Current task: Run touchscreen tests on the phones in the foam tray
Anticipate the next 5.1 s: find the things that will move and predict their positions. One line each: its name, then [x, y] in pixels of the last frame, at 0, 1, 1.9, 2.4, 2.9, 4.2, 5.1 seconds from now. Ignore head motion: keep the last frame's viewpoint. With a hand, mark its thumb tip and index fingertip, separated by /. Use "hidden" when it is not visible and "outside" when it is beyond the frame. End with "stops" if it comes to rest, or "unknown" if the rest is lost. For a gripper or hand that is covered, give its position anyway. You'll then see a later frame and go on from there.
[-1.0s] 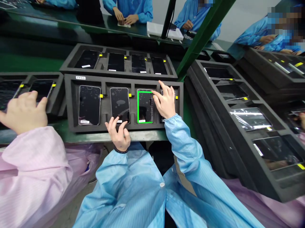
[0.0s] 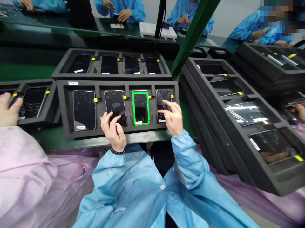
left hand: [119, 125]/[121, 116] [128, 72]/[131, 69] [132, 77]/[134, 77] [131, 78]/[134, 77] [131, 78]/[134, 77] [133, 78]/[137, 76] [132, 78]/[135, 77]
right hand: [165, 111]/[157, 113] [178, 87]/[177, 79] [169, 94]/[178, 78] [165, 103]/[178, 85] [161, 116]/[174, 93] [158, 98]/[156, 91] [164, 105]/[162, 97]

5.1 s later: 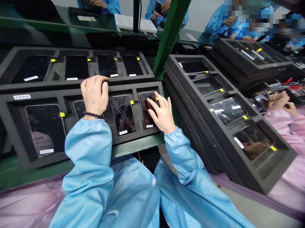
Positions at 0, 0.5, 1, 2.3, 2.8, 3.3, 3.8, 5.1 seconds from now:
right hand: [148, 109]/[146, 101] [140, 102]/[139, 95] [143, 105]/[141, 99] [158, 126]/[156, 121] [159, 121]/[159, 127] [155, 100]/[154, 93] [154, 104]/[152, 100] [148, 129]/[146, 130]

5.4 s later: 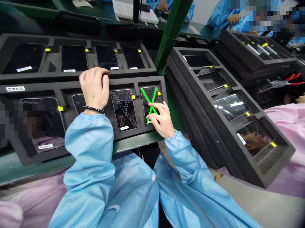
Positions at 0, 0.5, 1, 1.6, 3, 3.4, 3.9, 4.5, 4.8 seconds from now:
right hand: [150, 115]/[146, 120] [133, 98]/[131, 91] [130, 104]/[128, 98] [126, 121]/[123, 118] [115, 102]/[112, 96] [121, 111]/[118, 104] [132, 122]/[128, 116] [137, 131]/[136, 129] [157, 121]/[152, 112]

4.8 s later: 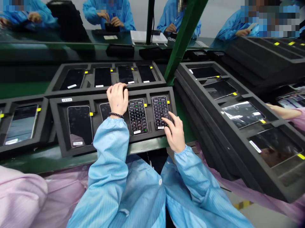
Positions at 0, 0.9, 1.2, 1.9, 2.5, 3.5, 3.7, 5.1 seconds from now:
left hand: [126, 89]/[128, 86] [143, 115]/[141, 106] [135, 125]/[132, 113] [135, 142]/[136, 132] [135, 141]/[138, 132] [135, 141]/[135, 130] [135, 141]/[137, 131] [142, 120]/[132, 109]
right hand: [166, 126]/[162, 119] [172, 110]/[170, 102] [175, 116]/[172, 107] [165, 134]/[161, 127] [163, 134]/[159, 127] [164, 134]/[164, 122] [164, 134]/[160, 125] [167, 132]/[164, 124]

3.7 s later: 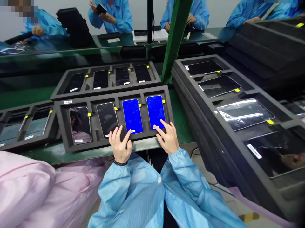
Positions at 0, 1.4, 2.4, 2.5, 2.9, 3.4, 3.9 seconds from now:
smartphone with white label: [133, 116] [135, 115] [141, 170] [140, 172] [133, 178] [139, 181] [139, 179]
clear screen film with yellow tab: hidden hidden [140, 173] [139, 176] [133, 196] [137, 206] [136, 219]
left hand: [129, 140]/[131, 130] [136, 120]/[127, 109] [128, 171]/[129, 156] [127, 175]/[128, 159] [120, 181]/[122, 165] [122, 186]/[125, 167] [124, 185]/[126, 167]
right hand: [158, 133]/[154, 125] [161, 132]/[159, 124] [149, 144]/[156, 153] [149, 147]/[157, 158] [146, 197]/[156, 191] [158, 216]/[164, 203] outside/[167, 210]

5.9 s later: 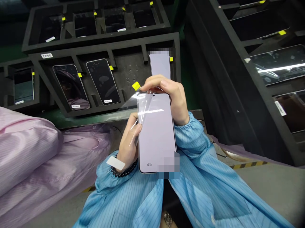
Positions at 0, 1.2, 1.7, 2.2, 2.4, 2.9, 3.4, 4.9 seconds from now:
smartphone with white label: [156, 132] [140, 83] [133, 79] stops
smartphone with white label: [160, 66] [160, 66] [172, 72] [162, 100] [158, 119] [156, 134] [158, 148] [175, 140]
clear screen film with yellow tab: hidden hidden hidden hidden [157, 119] [159, 138] [161, 156] [167, 140]
left hand: [143, 119]/[147, 115] [139, 59]/[140, 51] [167, 56]/[162, 42] [156, 86]/[158, 88] [151, 104]/[152, 93] [144, 123]/[141, 103] [146, 133]/[146, 113] [162, 130]/[166, 109]
right hand: [150, 82]/[137, 89] [192, 94]/[184, 96] [192, 94]/[184, 96] [194, 85]/[181, 93] [179, 87]/[175, 98] [166, 129]/[170, 131] [176, 178]/[174, 160] [173, 102]/[169, 113]

